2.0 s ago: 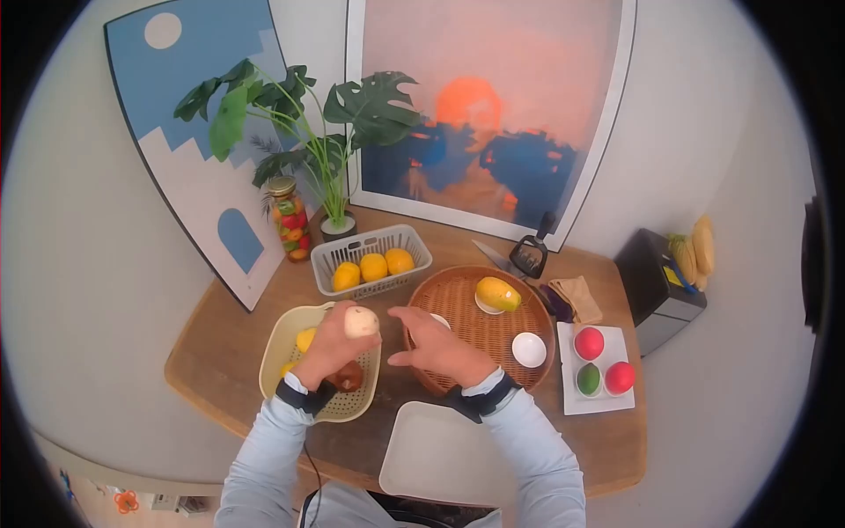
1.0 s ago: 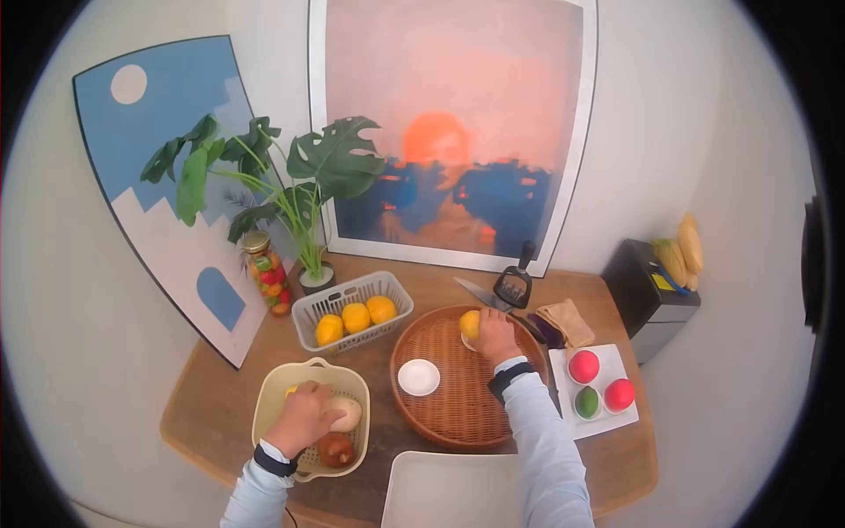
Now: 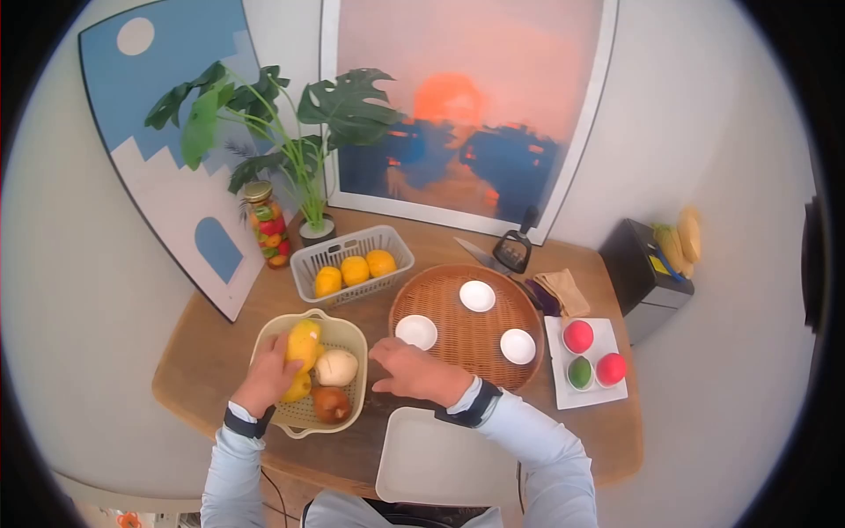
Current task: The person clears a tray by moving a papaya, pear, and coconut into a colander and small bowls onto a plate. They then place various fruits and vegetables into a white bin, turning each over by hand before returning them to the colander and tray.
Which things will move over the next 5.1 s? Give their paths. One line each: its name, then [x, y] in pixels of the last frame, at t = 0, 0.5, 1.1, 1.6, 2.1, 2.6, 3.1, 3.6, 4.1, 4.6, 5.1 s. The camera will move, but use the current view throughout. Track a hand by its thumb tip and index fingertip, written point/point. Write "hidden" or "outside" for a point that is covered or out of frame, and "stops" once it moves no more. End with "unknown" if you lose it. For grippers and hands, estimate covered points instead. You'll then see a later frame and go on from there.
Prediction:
small white bowl: [518, 346] [518, 346] [516, 346] [511, 345] [551, 417] [548, 431] [548, 431] [548, 431] [548, 431] hidden hidden
small white bowl: [477, 296] [477, 296] [477, 296] [477, 296] [477, 296] [477, 296] [477, 298] [527, 340] [549, 432] [541, 437] [541, 437]
small white bowl: [416, 333] [416, 333] [416, 333] [416, 333] [416, 333] [416, 333] [416, 333] [416, 333] [416, 333] [419, 333] [434, 333]
left hand: [298, 361]/[285, 327] [305, 357]/[291, 326] [435, 360]/[427, 349] [500, 348]/[497, 350] [549, 410]/[543, 408] [508, 328]/[500, 323] [462, 296]/[458, 293] [518, 327]/[513, 329] [523, 354]/[516, 353] [418, 311]/[418, 309] [426, 318]/[427, 316]
right hand: [379, 387]/[374, 358] [412, 380]/[413, 356] [517, 353]/[520, 331] [522, 336]/[525, 333] [562, 416]/[561, 416] [566, 395]/[574, 398] [491, 304]/[498, 309] [538, 336]/[541, 338] [564, 425]/[571, 429] [482, 337]/[492, 340] [448, 329]/[446, 334]

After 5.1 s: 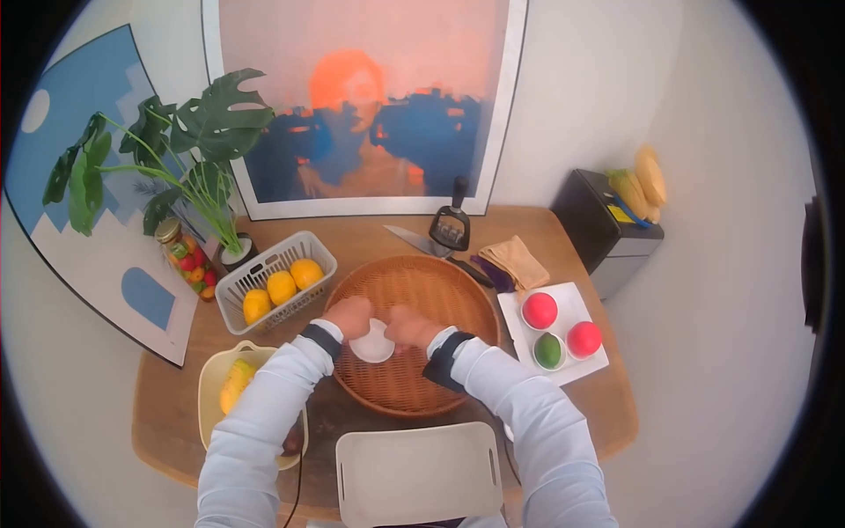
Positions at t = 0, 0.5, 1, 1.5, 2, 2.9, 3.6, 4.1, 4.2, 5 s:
small white bowl: [372, 341] [522, 410] [523, 423] stops
green avocado: [548, 350] [548, 350] [548, 350] [536, 335] [336, 371] [251, 443] stops
red apple: [539, 310] [539, 310] [539, 310] [539, 310] [539, 310] [539, 311] [453, 365] [212, 368] [204, 376] [210, 394]
left hand: [360, 326]/[363, 323] [503, 382]/[493, 375] [509, 378]/[498, 370] [541, 343]/[524, 339] [354, 395]/[338, 358] [247, 453]/[233, 432] [417, 422]/[405, 363] [224, 389]/[189, 360] [213, 389]/[183, 364] [212, 401]/[191, 370]
right hand: [388, 333]/[388, 338] [531, 396]/[532, 388] [549, 368]/[566, 363] [527, 349]/[544, 330] [459, 410]/[467, 384] [542, 323]/[557, 306] [454, 393]/[453, 335] [462, 425]/[468, 381] [476, 421]/[485, 381] [577, 352]/[600, 325]

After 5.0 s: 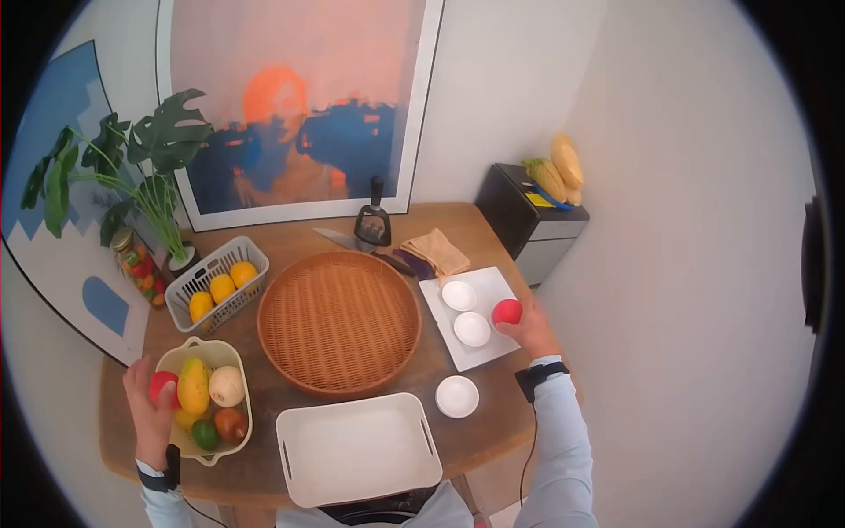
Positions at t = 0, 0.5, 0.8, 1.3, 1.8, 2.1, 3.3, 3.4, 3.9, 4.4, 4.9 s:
red apple: [508, 314] [427, 335] [335, 400] [181, 423] [175, 420] stops
small white bowl: [458, 294] [458, 294] [458, 294] [458, 294] [458, 294] [458, 294] [459, 295] [460, 295] [459, 321] [459, 396] [458, 396]
left hand: [165, 388]/[145, 358] [334, 392]/[324, 348] [344, 417]/[329, 368] [174, 426]/[150, 412] [186, 412]/[175, 397] [341, 363]/[336, 347] [448, 314]/[440, 302] [450, 311]/[446, 295] [451, 311]/[443, 314] [457, 380]/[440, 376] [471, 337]/[455, 340]
right hand: [501, 327]/[521, 299] [425, 360]/[426, 308] [341, 431]/[317, 374] [429, 390]/[432, 357] [500, 344]/[509, 341] [490, 337]/[499, 345] [479, 321]/[480, 321] [473, 310]/[478, 304] [472, 319]/[475, 323] [479, 379]/[489, 385] [508, 326]/[514, 327]

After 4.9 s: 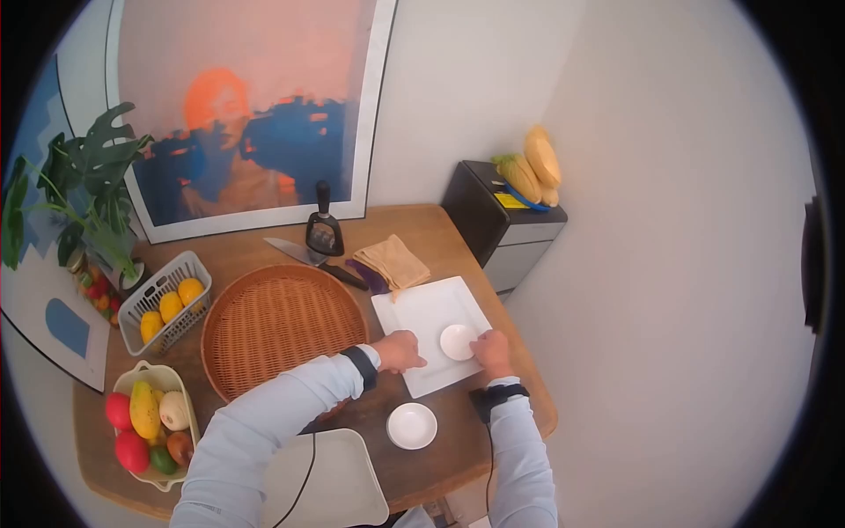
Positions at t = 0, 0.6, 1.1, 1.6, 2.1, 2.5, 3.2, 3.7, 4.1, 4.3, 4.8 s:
small white bowl: [459, 342] [414, 426] stops
yellow mango: [150, 326] [150, 326] [150, 326] [150, 326] [153, 327] [162, 324] [157, 428] [154, 442] [165, 441] stops
yellow mango: [170, 306] [170, 306] [170, 306] [170, 306] [170, 306] [170, 306] [170, 306] [170, 306] [166, 307] [165, 314] [134, 325]
left hand: [425, 361]/[408, 363] [402, 412]/[385, 409] [371, 393]/[352, 388] [248, 376]/[241, 373] [148, 322]/[148, 311] [165, 328]/[161, 312] [155, 447]/[142, 409] [158, 463]/[127, 419] [175, 468]/[139, 431] stops
right hand: [472, 343]/[479, 343] [430, 415]/[442, 414] [427, 417]/[439, 411] [420, 419]/[428, 417] [330, 393]/[351, 381] [185, 361]/[197, 346] [167, 443]/[164, 426] [168, 348]/[166, 338] [163, 326]/[158, 299] [163, 334]/[154, 304] [121, 334]/[127, 312]

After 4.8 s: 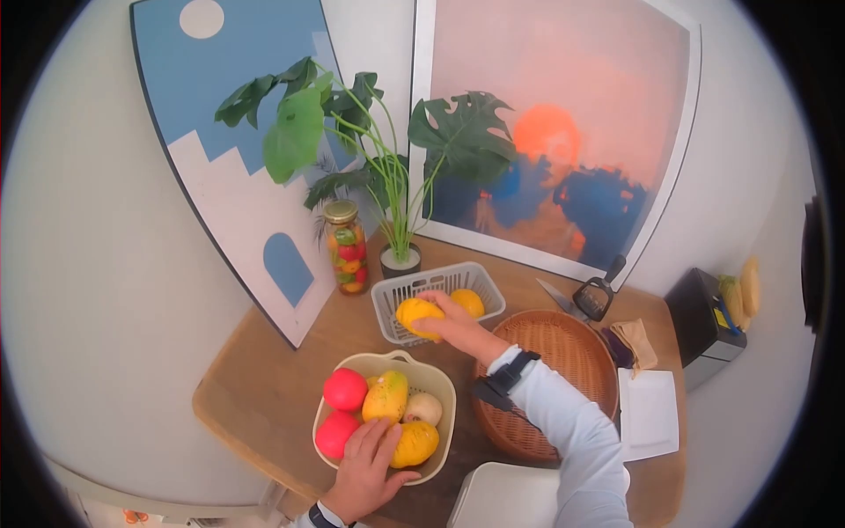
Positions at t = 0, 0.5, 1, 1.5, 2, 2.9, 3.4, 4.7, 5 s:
yellow mango: [411, 444] [408, 461] stops
yellow mango: [420, 317] [426, 386] stops
yellow mango: [466, 304] [466, 304] [466, 304] [462, 308] [459, 288] [404, 422] [416, 423] stops
left hand: [414, 476]/[396, 430] [413, 431]/[415, 380] [445, 323]/[444, 300] [470, 303]/[464, 295] [465, 280]/[461, 265] [399, 446]/[408, 403] [408, 430]/[407, 401] [478, 526]/[490, 484] [464, 517]/[469, 481]
right hand: [415, 323]/[417, 301] [429, 409]/[434, 363] [482, 319]/[483, 305] [472, 315]/[470, 301] [473, 308]/[474, 287] [427, 435]/[418, 403] [479, 444]/[471, 419] [609, 503]/[636, 467] [606, 508]/[629, 467]

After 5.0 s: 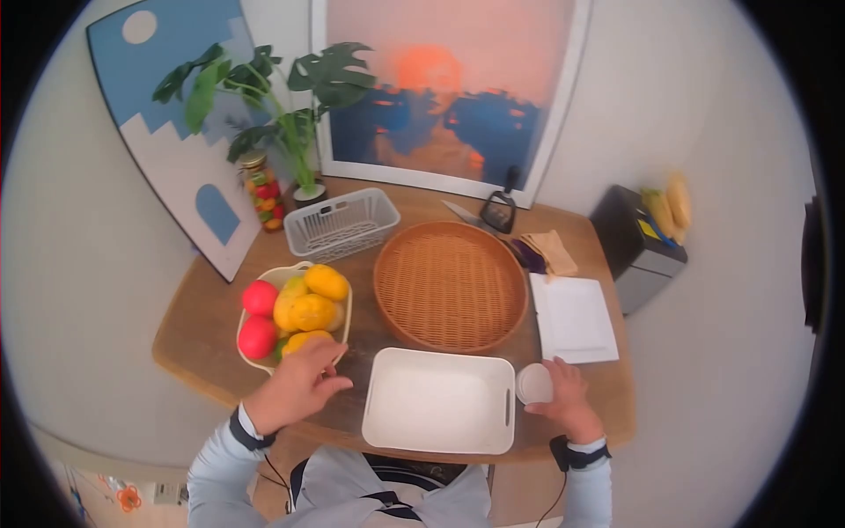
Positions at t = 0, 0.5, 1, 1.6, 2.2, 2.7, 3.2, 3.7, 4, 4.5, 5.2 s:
small white bowl: [535, 384] [538, 383] [538, 383] [532, 384] [542, 388] [579, 314] stops
yellow mango: [312, 313] [314, 311] [439, 397] [428, 387] [431, 387] [441, 396] [461, 412] [458, 428] [442, 401] [447, 395] [444, 419]
left hand: [346, 388]/[345, 348] [308, 325]/[310, 292] [424, 406]/[438, 382] [419, 403]/[426, 382] [424, 408]/[433, 385] [426, 411]/[441, 392] [441, 405]/[450, 396] [453, 387]/[457, 371] [462, 371]/[462, 371] [447, 392]/[454, 380] [443, 426]/[440, 410]
right hand: [531, 410]/[547, 364] [479, 388]/[489, 349] [462, 431]/[461, 398] [519, 406]/[537, 363] [527, 403]/[541, 369] [562, 325]/[577, 302] [540, 328]/[553, 305] [470, 434]/[456, 410] [446, 424]/[441, 394] [444, 403]/[445, 391] [448, 421]/[446, 404]

